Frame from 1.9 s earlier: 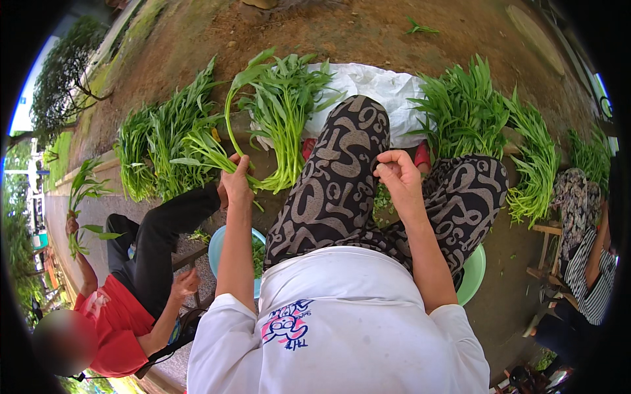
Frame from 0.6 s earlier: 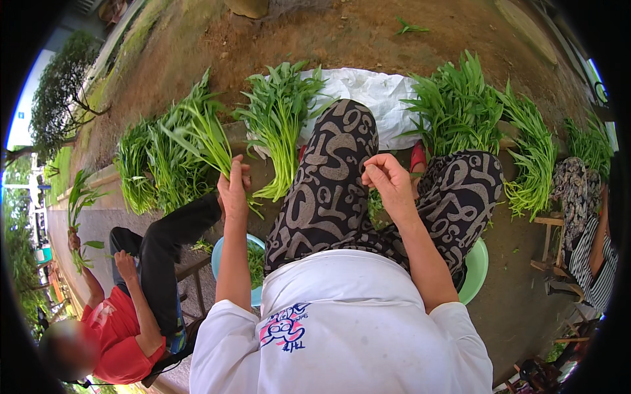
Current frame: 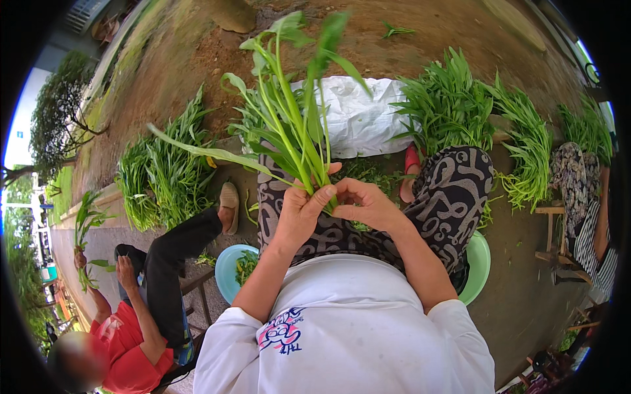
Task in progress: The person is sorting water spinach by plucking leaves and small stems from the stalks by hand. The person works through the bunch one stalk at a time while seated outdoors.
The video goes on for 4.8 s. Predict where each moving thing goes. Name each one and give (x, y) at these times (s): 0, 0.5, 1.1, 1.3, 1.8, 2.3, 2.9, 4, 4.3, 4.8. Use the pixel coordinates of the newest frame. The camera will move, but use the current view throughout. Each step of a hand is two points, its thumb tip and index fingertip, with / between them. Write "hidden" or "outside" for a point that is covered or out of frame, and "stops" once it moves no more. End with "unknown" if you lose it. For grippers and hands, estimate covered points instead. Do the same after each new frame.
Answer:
bunch of water spinach: (289, 133) (267, 159) (252, 163) (242, 165) (283, 152) (282, 151) (259, 155) (218, 150) (211, 149) (198, 149)
thick water spinach stalk: (308, 123) (324, 115) (367, 117) (374, 104) (345, 104) (334, 104) (295, 112) (262, 105) (251, 105) (229, 103)
left hand: (331, 188)/(334, 168) (303, 178)/(312, 167) (280, 176)/(285, 163) (276, 176)/(281, 167) (323, 186)/(326, 174) (327, 190)/(327, 180) (286, 182)/(295, 173) (245, 192)/(254, 183) (238, 190)/(246, 180) (224, 189)/(231, 177)
right hand: (335, 211)/(331, 198) (335, 203)/(332, 192) (350, 183)/(352, 172) (344, 186)/(351, 174) (325, 206)/(335, 190) (323, 206)/(331, 196) (357, 170)/(354, 165) (367, 157)/(355, 150) (363, 162)/(355, 155) (356, 168)/(353, 166)

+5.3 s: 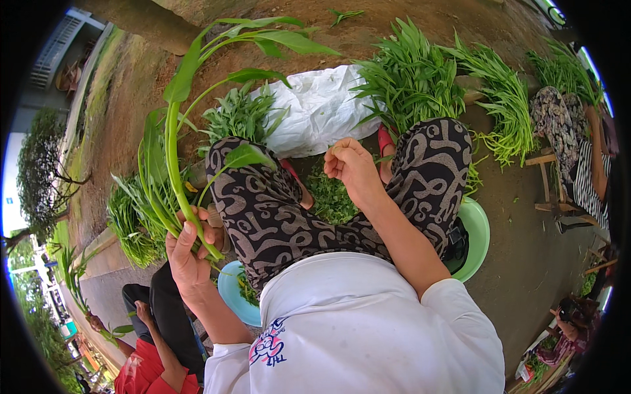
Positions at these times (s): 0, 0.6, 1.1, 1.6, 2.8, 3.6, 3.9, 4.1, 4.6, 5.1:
bunch of water spinach: (158, 192) (161, 187) (162, 189) (169, 186) (171, 185) (168, 186) (173, 185) (175, 185) (177, 185) (186, 185)
thick water spinach stalk: (172, 130) (183, 125) (187, 128) (199, 132) (204, 130) (198, 131) (204, 131) (208, 130) (216, 130) (238, 132)
left hand: (187, 223)/(193, 210) (192, 227)/(198, 212) (196, 227)/(203, 211) (204, 225)/(209, 212) (205, 224)/(211, 211) (203, 226)/(208, 212) (206, 226)/(213, 214) (209, 225)/(215, 213) (213, 226)/(218, 213) (225, 225)/(231, 213)
right hand: (336, 149)/(333, 154) (313, 171)/(306, 154) (314, 173)/(311, 168) (337, 153)/(333, 156) (325, 165)/(319, 166) (328, 159)/(325, 159) (314, 174)/(306, 151) (316, 172)/(306, 156) (320, 170)/(313, 169) (338, 157)/(332, 157)

